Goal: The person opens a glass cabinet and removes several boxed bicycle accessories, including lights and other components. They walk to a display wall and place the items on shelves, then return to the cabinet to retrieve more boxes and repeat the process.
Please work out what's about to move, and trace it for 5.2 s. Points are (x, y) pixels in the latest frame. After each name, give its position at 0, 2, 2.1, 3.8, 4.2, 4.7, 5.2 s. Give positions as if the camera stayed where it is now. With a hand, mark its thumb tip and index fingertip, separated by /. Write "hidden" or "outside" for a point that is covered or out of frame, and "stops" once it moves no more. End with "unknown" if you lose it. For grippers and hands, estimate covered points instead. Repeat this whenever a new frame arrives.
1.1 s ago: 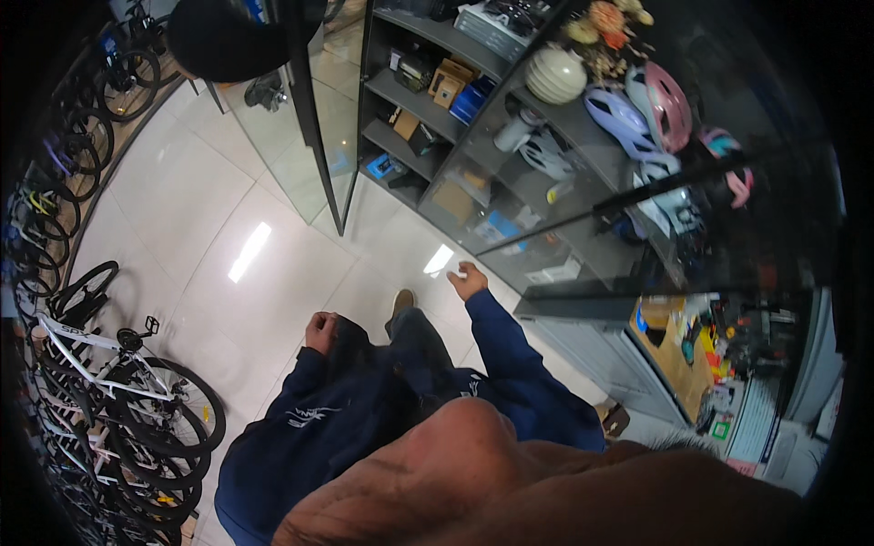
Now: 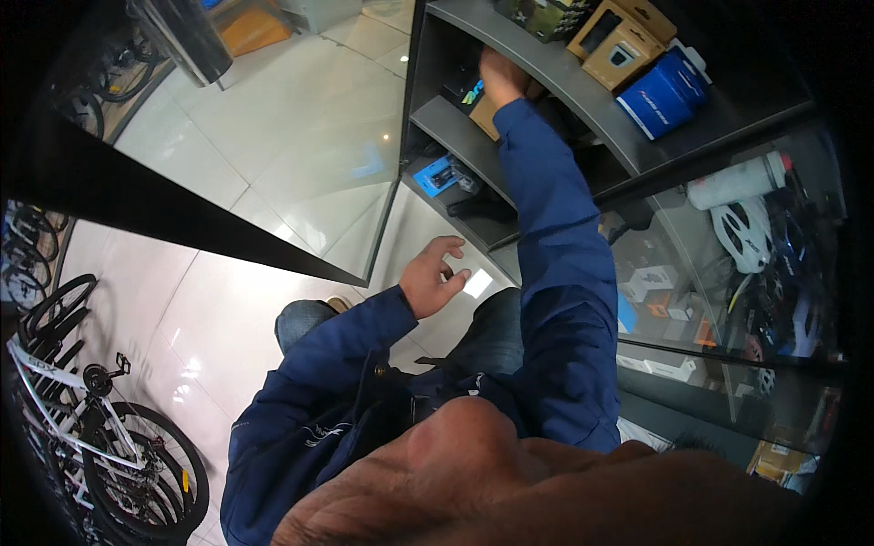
black box of gold handlebar tape: (472, 93) (441, 226) (441, 226) (455, 242) (455, 242) (452, 244) (451, 236)
left hand: (465, 276)/(459, 243) (483, 232)/(486, 227) (480, 235)/(483, 230) (447, 238)/(444, 243) (449, 242)/(445, 251) (445, 243)/(442, 251) (445, 237)/(439, 244)
right hand: (486, 40)/(490, 33) (515, 247)/(510, 237) (495, 270)/(494, 267) (473, 83)/(477, 72) (483, 39)/(491, 28) (483, 36)/(489, 22) (473, 50)/(475, 32)

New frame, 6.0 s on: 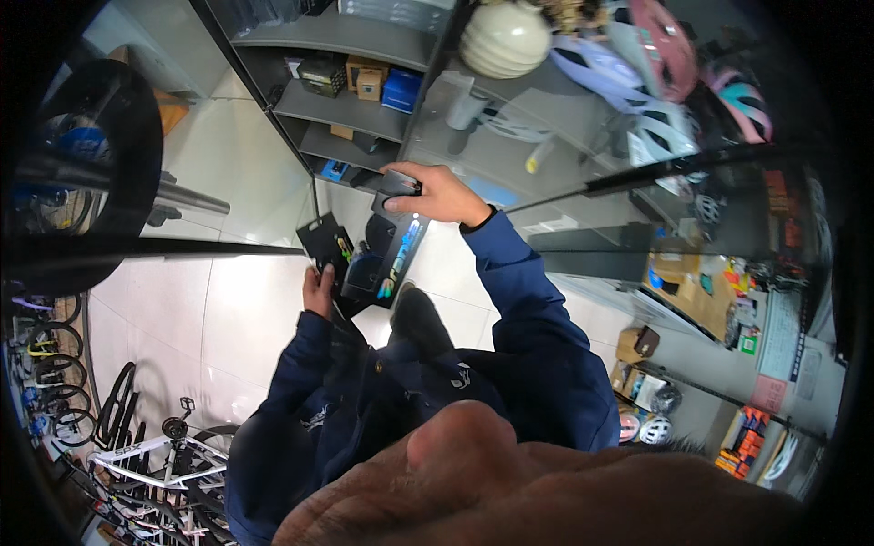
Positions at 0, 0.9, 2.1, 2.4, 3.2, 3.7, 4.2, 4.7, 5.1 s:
black box of gold handlebar tape: (332, 259) (495, 476) outside outside outside outside outside outside outside
black box of blue handlebar tape: (385, 242) (498, 441) outside outside outside outside outside outside outside
left hand: (330, 267)/(325, 275) (485, 508)/(505, 462) outside outside outside outside outside outside outside
right hand: (391, 209)/(386, 173) (479, 492)/(504, 470) outside outside outside outside outside outside outside

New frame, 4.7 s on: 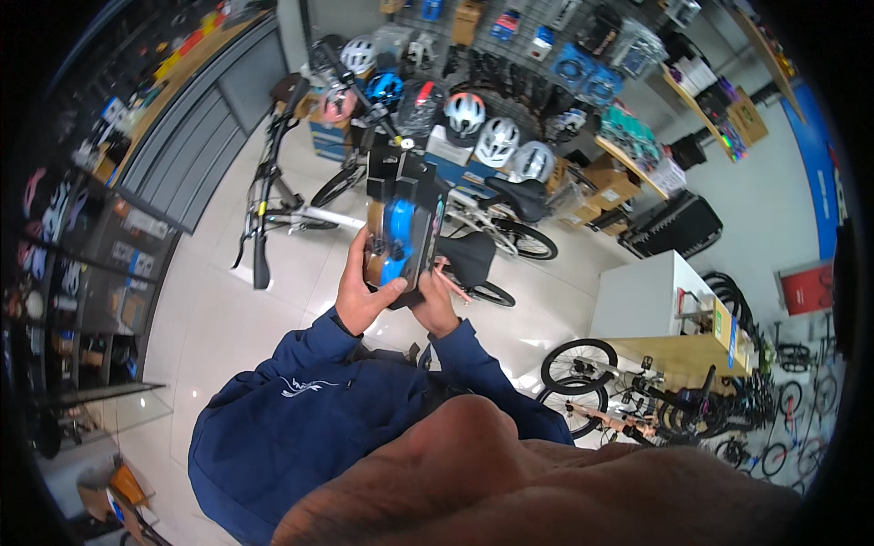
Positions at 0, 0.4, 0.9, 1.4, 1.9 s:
black box of gold handlebar tape: (378, 229) (240, 250) (139, 232) (163, 149) (215, 83)
black box of blue handlebar tape: (408, 232) (268, 248) (155, 234) (172, 150) (221, 85)
left hand: (402, 282)/(371, 227) (238, 290)/(233, 258) (144, 259)/(152, 244) (160, 162)/(165, 145) (205, 94)/(215, 81)
right hand: (425, 271)/(406, 252) (294, 274)/(274, 264) (159, 255)/(168, 223) (172, 160)/(185, 144) (203, 111)/(220, 97)

